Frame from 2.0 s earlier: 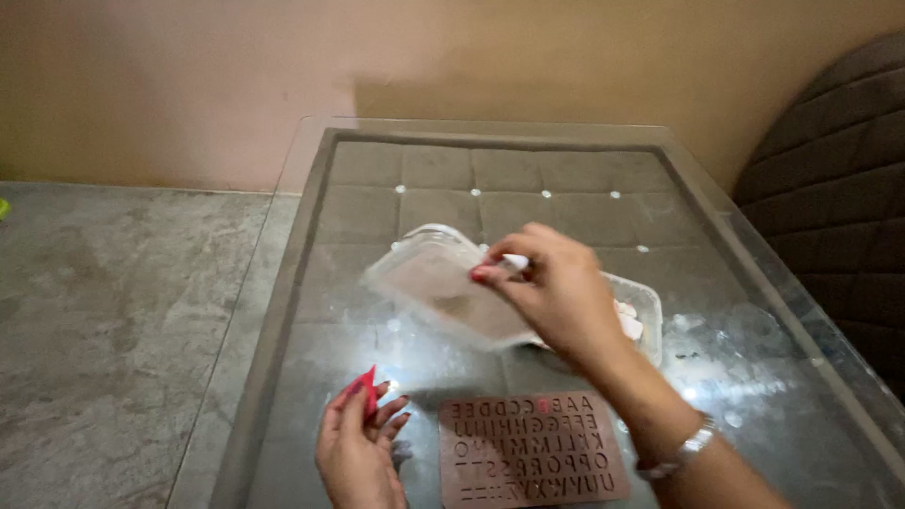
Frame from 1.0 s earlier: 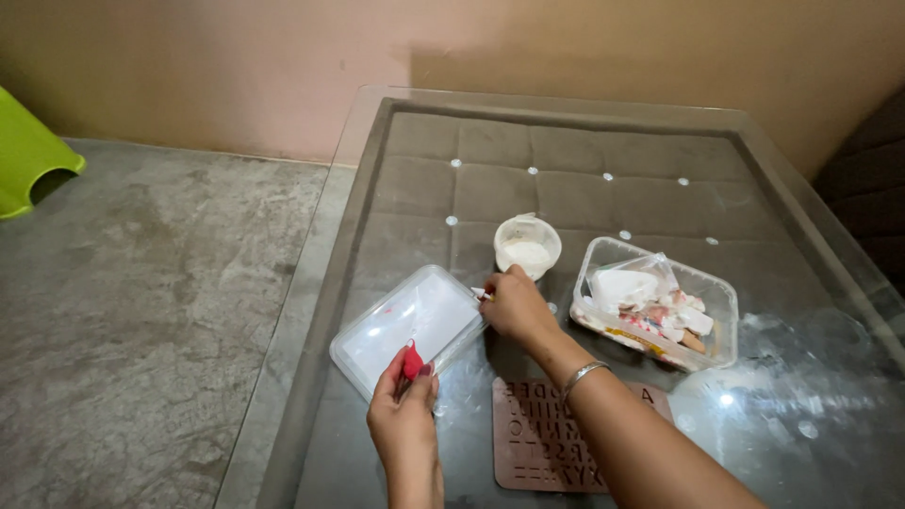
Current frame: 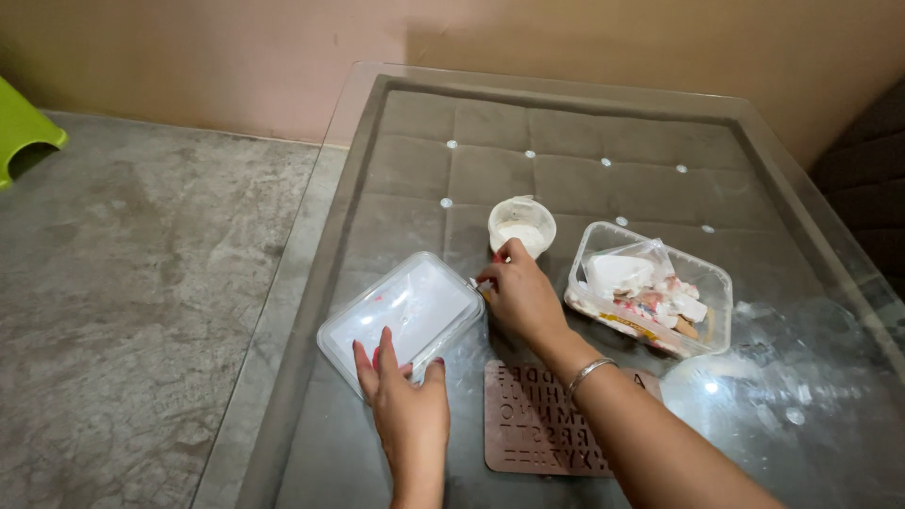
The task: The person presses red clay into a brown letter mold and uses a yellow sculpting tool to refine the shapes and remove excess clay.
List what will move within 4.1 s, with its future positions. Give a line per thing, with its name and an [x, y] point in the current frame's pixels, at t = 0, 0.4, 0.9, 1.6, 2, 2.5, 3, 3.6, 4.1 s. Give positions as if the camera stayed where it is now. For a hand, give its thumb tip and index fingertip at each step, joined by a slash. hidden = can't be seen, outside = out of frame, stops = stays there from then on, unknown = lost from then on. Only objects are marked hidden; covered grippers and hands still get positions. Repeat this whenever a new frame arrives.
yellow sculpting tool: [486, 294] [503, 327] [561, 322] [505, 424] [480, 424] [516, 429] [526, 458] [505, 474] [504, 458]
brown letter mold: [554, 421] [554, 421] [554, 421] [592, 418] [610, 424] stops
small red clay piece: hidden hidden hidden [661, 380] [684, 380] [587, 389] [564, 398] [559, 402] [554, 389]
left hand: [438, 360]/[383, 329] [463, 384]/[431, 335] [461, 378]/[438, 343] [507, 366]/[508, 383] [491, 394]/[471, 384] [510, 380]/[511, 361] [549, 388]/[569, 399] [543, 386]/[554, 409] [541, 390]/[551, 398]
right hand: [487, 286]/[479, 279] [486, 296]/[494, 292] [555, 287]/[556, 289] [672, 378]/[653, 385] [687, 374]/[671, 361] [589, 395]/[577, 376] [559, 416]/[566, 395] [565, 411]/[570, 395] [559, 409]/[561, 385]

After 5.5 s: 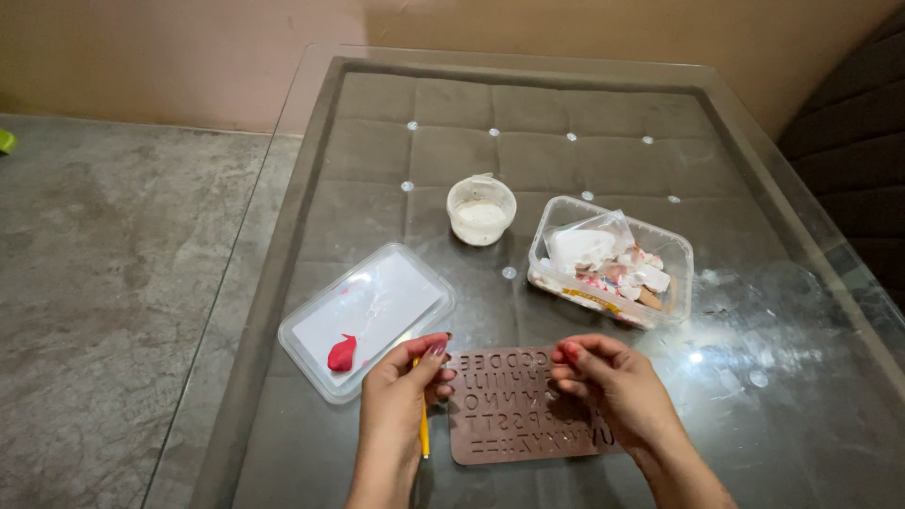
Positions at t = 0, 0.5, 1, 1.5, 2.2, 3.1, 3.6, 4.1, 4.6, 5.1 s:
yellow sculpting tool: [423, 417] [436, 387] [448, 360] [447, 358] [468, 400] [547, 333] [530, 363] [520, 365] stops
small red clay piece: [568, 348] [484, 356] [477, 362] [481, 364] hidden [480, 366] stops
left hand: [436, 352]/[444, 338] [461, 387]/[460, 367] [460, 387]/[471, 353] [458, 379]/[466, 357] [460, 363]/[468, 333] [464, 358]/[462, 361] [484, 396]/[458, 356] [484, 397]/[462, 354] [483, 379]/[456, 355] [484, 379]/[454, 355]
right hand: [577, 346]/[563, 346] [487, 364]/[487, 352] [497, 394]/[485, 369] [491, 371]/[495, 363] [493, 368]/[501, 349] [566, 357]/[541, 320] [523, 368]/[526, 355] [511, 371]/[512, 358] stops

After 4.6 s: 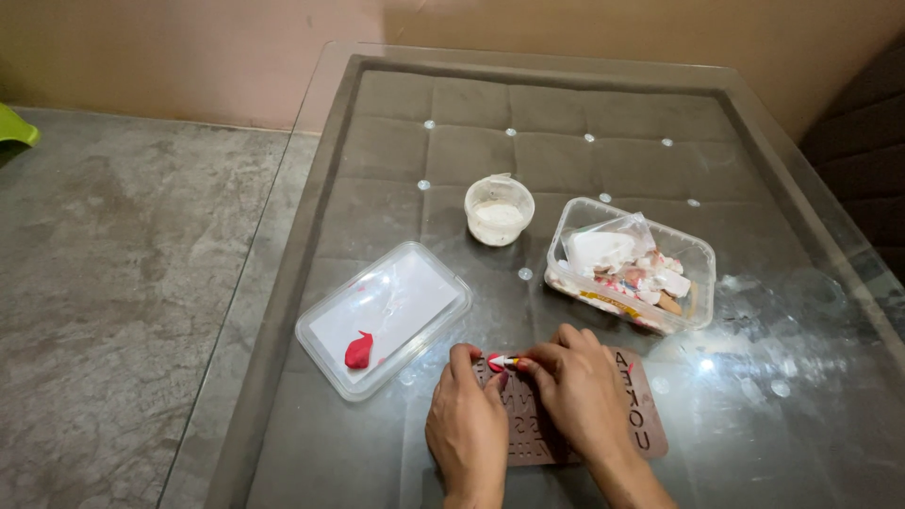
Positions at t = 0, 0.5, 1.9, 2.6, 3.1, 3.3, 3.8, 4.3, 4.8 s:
yellow sculpting tool: [526, 362] [531, 361] [543, 365] [536, 363] [529, 364] [527, 354] [522, 357] [520, 353] [524, 339]
left hand: [497, 377]/[471, 353] [498, 377]/[468, 352] [498, 396]/[472, 356] stops
right hand: [524, 365]/[529, 358] [525, 371]/[525, 353] [528, 374]/[524, 350] [536, 373]/[530, 355] [527, 374]/[518, 353] [532, 360]/[526, 349] [523, 363]/[520, 351] [521, 360]/[520, 346] [534, 344]/[539, 348]

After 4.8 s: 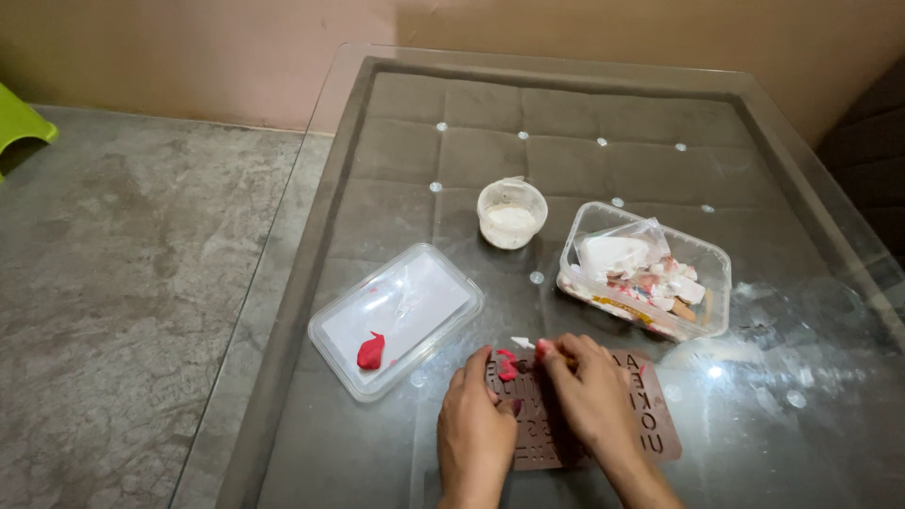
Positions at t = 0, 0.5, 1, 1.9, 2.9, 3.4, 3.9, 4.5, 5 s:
yellow sculpting tool: [537, 345] [545, 376] [542, 365] [533, 345] [524, 353] [534, 368] [517, 380] [579, 345] [554, 342]
left hand: [506, 403]/[484, 344] [496, 400]/[480, 349] [500, 398]/[476, 351] [502, 401]/[476, 349] [495, 399]/[482, 355] [495, 399]/[479, 351] [473, 381]/[469, 354] [477, 360]/[491, 359] [478, 364]/[493, 361]
right hand: [547, 350]/[552, 354] [539, 387]/[521, 349] [548, 366]/[543, 355] [541, 345]/[543, 341] [514, 362]/[515, 349] [524, 382]/[525, 362] [512, 389]/[518, 370] [562, 352]/[542, 347] [536, 363]/[545, 335]

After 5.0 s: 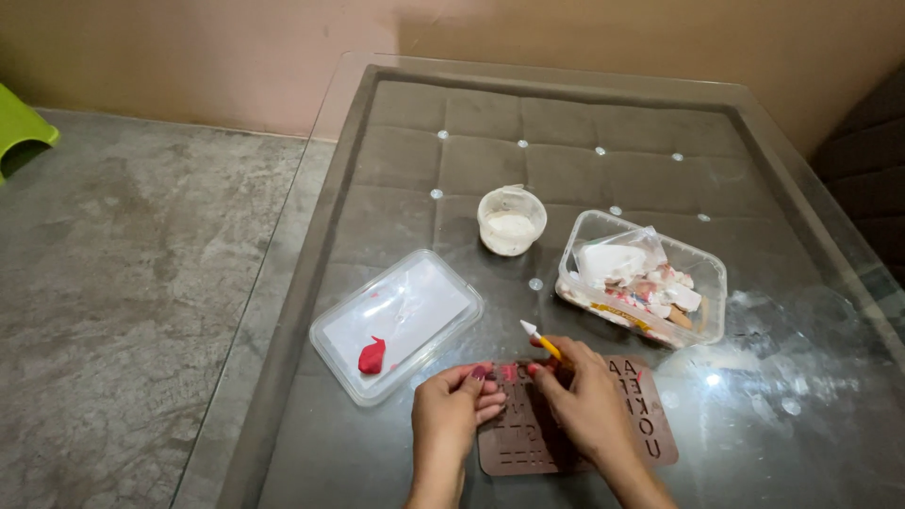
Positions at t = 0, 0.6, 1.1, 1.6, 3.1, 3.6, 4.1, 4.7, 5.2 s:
yellow sculpting tool: [552, 348] [526, 393] [543, 383] [529, 387] [534, 357] [534, 372] [535, 361] stops
left hand: [477, 370]/[491, 367] [478, 383]/[488, 376] stops
right hand: [534, 369]/[543, 341] [535, 400]/[515, 364] [540, 401]/[535, 378] [542, 403]/[532, 365] [513, 370]/[534, 344] [517, 382]/[524, 375] [509, 381]/[532, 368] [506, 383]/[531, 362] [507, 379]/[533, 360]

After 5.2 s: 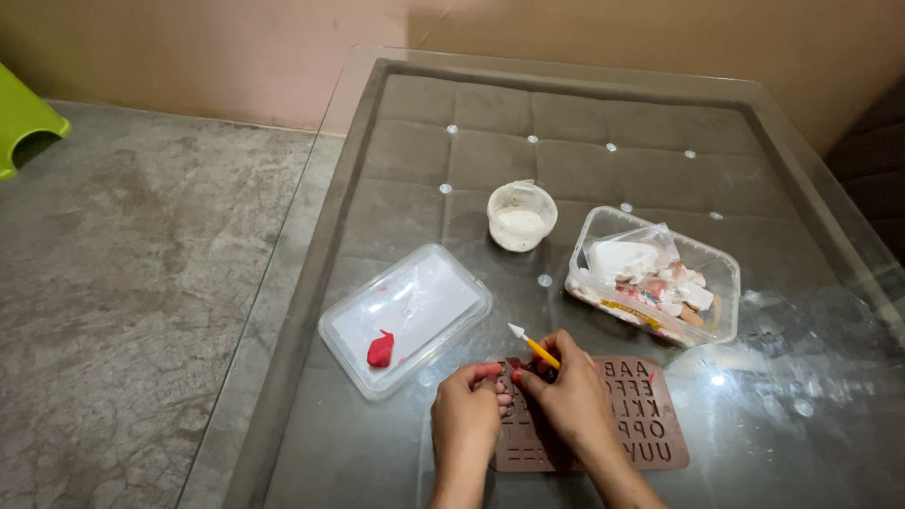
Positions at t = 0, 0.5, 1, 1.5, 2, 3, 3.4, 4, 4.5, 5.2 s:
yellow sculpting tool: [544, 355] [548, 354] [545, 355] [562, 350] [557, 357] [557, 366] [553, 370] [557, 367] [553, 363] [554, 373]
right hand: [519, 373]/[545, 355] [529, 371]/[543, 350] [523, 369]/[546, 354] [544, 348]/[557, 346] [565, 367]/[546, 347] [571, 381]/[537, 352] [571, 386]/[536, 356] [567, 383]/[538, 353] [559, 375]/[536, 349] [563, 387]/[537, 361]

